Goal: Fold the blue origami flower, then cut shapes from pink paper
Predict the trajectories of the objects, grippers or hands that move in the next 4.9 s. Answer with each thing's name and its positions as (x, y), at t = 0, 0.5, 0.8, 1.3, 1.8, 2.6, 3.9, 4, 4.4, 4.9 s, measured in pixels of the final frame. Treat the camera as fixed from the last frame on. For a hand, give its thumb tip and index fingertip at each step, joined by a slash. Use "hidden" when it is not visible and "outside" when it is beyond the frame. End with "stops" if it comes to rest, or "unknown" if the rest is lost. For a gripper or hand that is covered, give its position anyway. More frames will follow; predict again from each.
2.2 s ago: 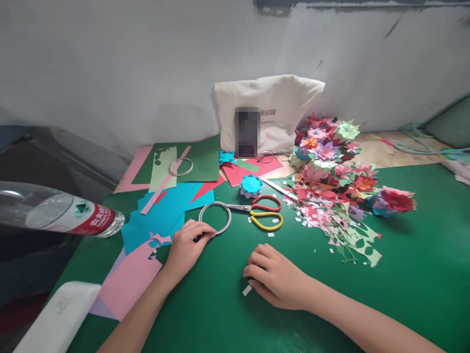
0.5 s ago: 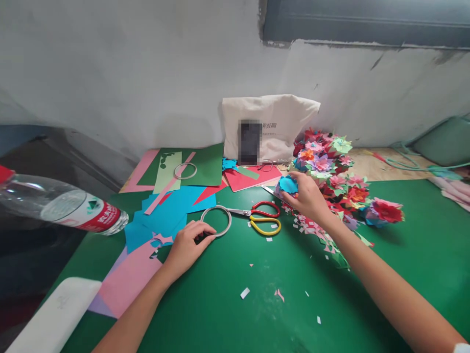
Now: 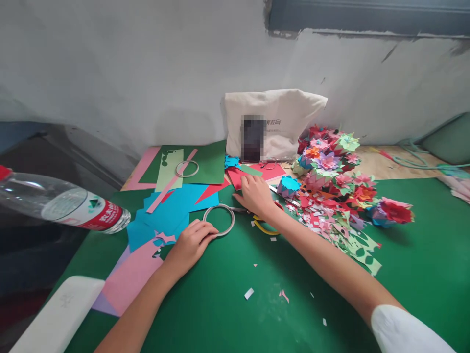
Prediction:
red rectangular paper: (256, 175) (253, 174) (255, 173) (255, 173) (252, 162) (259, 177) stops
left hand: (215, 234)/(218, 237) (212, 235)/(219, 233) (213, 235)/(217, 235) (213, 233)/(216, 235) (214, 233)/(216, 234) (215, 236)/(217, 235) (209, 223)/(211, 222) (208, 223)/(211, 221) (207, 224)/(213, 223) (204, 225)/(204, 222)
right hand: (236, 194)/(242, 185) (237, 187)/(241, 186) (248, 174)/(247, 177) (243, 187)/(242, 189) (256, 168)/(251, 172) (232, 204)/(228, 201) (215, 221)/(212, 222) (213, 220)/(212, 222) (215, 221)/(214, 227) (213, 212)/(217, 216)

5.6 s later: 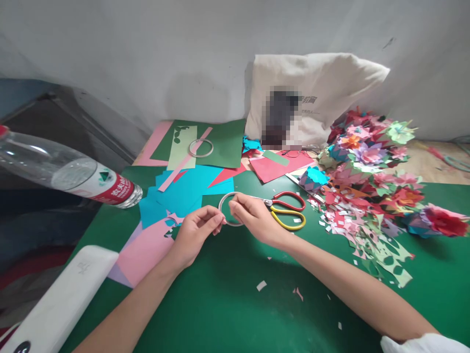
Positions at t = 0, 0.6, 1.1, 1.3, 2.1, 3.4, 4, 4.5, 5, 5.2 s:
dark green paper sheet: (207, 144) (207, 144) (207, 144) (207, 144) (207, 144) (205, 134) (207, 141) stops
red pointed paper piece: (227, 175) (227, 175) (227, 175) (227, 175) (227, 175) (227, 175) (227, 175) (225, 169) (224, 163) (226, 162)
left hand: (226, 214)/(223, 222) (224, 213)/(221, 225) (228, 232)/(224, 241) (227, 223)/(224, 232) (255, 189)/(255, 203) (216, 149)/(219, 138) (217, 186)/(212, 176) unknown
right hand: (230, 202)/(239, 216) (220, 216)/(218, 223) (251, 224)/(253, 237) (336, 219)/(333, 238) (354, 227)/(345, 219) (352, 226)/(343, 220) (363, 223)/(357, 215) stops

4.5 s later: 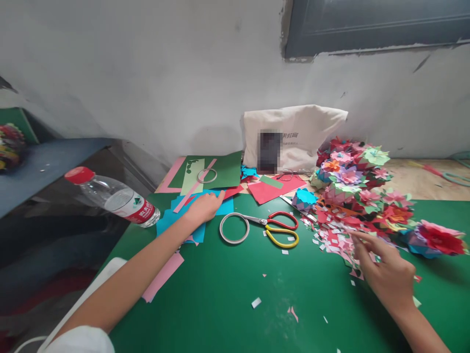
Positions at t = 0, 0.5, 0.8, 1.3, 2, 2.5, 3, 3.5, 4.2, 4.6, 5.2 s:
red rectangular paper: (275, 188) (275, 188) (275, 188) (275, 188) (275, 188) (275, 188) (274, 188) (274, 187) (258, 190) (247, 240) (245, 239)
red pointed paper piece: (227, 192) (224, 188) (227, 187) (226, 181) (231, 191) stops
right hand: (354, 241)/(350, 234) (356, 241)/(352, 234) (354, 240)/(349, 234) (321, 217)/(306, 209) (316, 203)/(300, 199) (266, 207)/(267, 198) (259, 207)/(262, 201) (264, 196)/(266, 196) (264, 205)/(257, 207) (236, 272)/(241, 277) (238, 273)/(238, 279)

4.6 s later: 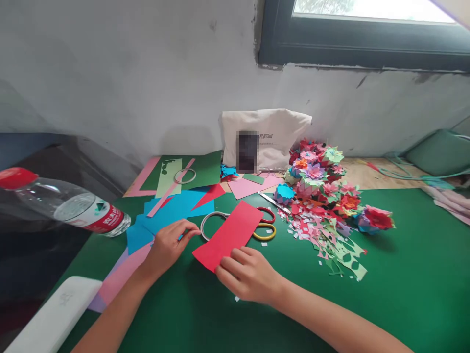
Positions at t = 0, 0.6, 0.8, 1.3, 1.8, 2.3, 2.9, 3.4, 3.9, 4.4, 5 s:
white tape ring: (215, 227) (215, 227) (215, 227) (215, 227) (215, 227) (215, 227) (215, 227) (212, 232) (192, 215) (184, 216) (185, 222)
red rectangular paper: (228, 236) (226, 236) (225, 230) (221, 231) (215, 236) (215, 236) (215, 236) (226, 238) (213, 228) (235, 244) (237, 238)
red and yellow handled scissors: (256, 224) (256, 224) (256, 224) (256, 224) (251, 229) (264, 258) (256, 245) (267, 243) (270, 241) stops
pink paper with cutouts: (128, 275) (128, 275) (128, 275) (128, 275) (131, 279) (126, 283) (170, 277) (230, 259) (233, 256) (233, 250) (236, 254)
left hand: (197, 231)/(197, 236) (246, 331)/(252, 337) (244, 339)/(224, 325) (186, 261)/(176, 257) (146, 268)/(130, 261) (146, 273)/(132, 273) (188, 256)/(183, 263) (206, 227)/(203, 230) (183, 214)/(180, 217) (170, 213)/(169, 214) (219, 259)/(231, 240)
right hand: (218, 270)/(224, 274) (221, 271)/(221, 277) (226, 264)/(221, 267) (231, 264)/(222, 263) (266, 234)/(259, 222) (292, 244)/(278, 248) (258, 264)/(260, 262) (252, 259)/(261, 259) (255, 258)/(264, 260) (256, 254)/(262, 259) (257, 255)/(263, 257)

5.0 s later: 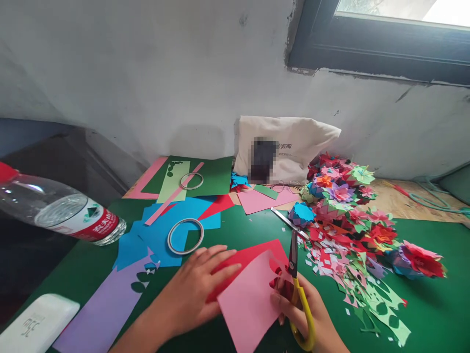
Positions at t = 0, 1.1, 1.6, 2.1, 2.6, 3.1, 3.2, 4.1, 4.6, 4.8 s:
red rectangular paper: (246, 265) (231, 248) stops
red and yellow handled scissors: (295, 279) (328, 291) (300, 294) (317, 295) (350, 305) (322, 324) (309, 314) (294, 306) (296, 308) (297, 312)
pink paper with cutouts: (250, 301) (277, 275) (248, 248) (266, 263) (285, 268) (277, 278) (267, 267) (247, 271) stops
left hand: (222, 290)/(239, 267) (277, 276)/(272, 294) (241, 255)/(246, 266) (247, 289)/(261, 310) (263, 300)/(273, 320) (272, 290)/(273, 352) (267, 284)/(267, 343) (262, 298)/outside (272, 303)/outside (269, 300)/(278, 348)
right hand: (271, 293)/(275, 293) (295, 292)/(300, 288) (304, 335)/(279, 295) (289, 299)/(290, 300) (307, 296)/(305, 291) (285, 315)/(288, 311) (289, 329)/(285, 311) outside/(263, 295) outside/(270, 319) (301, 351)/(271, 327)

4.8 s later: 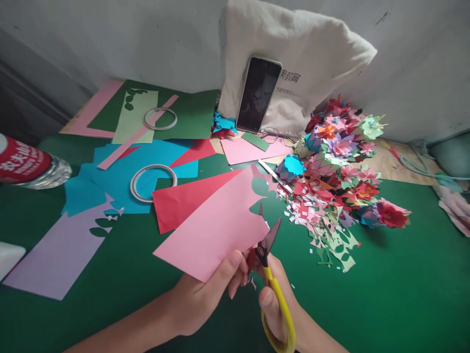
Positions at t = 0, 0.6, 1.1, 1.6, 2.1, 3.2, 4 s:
red and yellow handled scissors: (265, 265) (264, 263) (263, 263) (262, 267) (253, 269) (252, 274) (245, 277)
pink paper with cutouts: (214, 226) (208, 216) (203, 212) (196, 213) (213, 200) (210, 200) (220, 217)
left hand: (238, 250)/(241, 286) (227, 245)/(226, 276) (214, 241)/(201, 276) (202, 241)/(182, 272) (216, 234)/(212, 255) (233, 243)/(224, 280) (225, 239)/(219, 274)
right hand: (263, 298)/(238, 269) (262, 300)/(246, 276) (257, 301)/(251, 280) (252, 306)/(253, 284) (242, 308)/(248, 292) (260, 315)/(229, 286) (253, 320)/(232, 299)

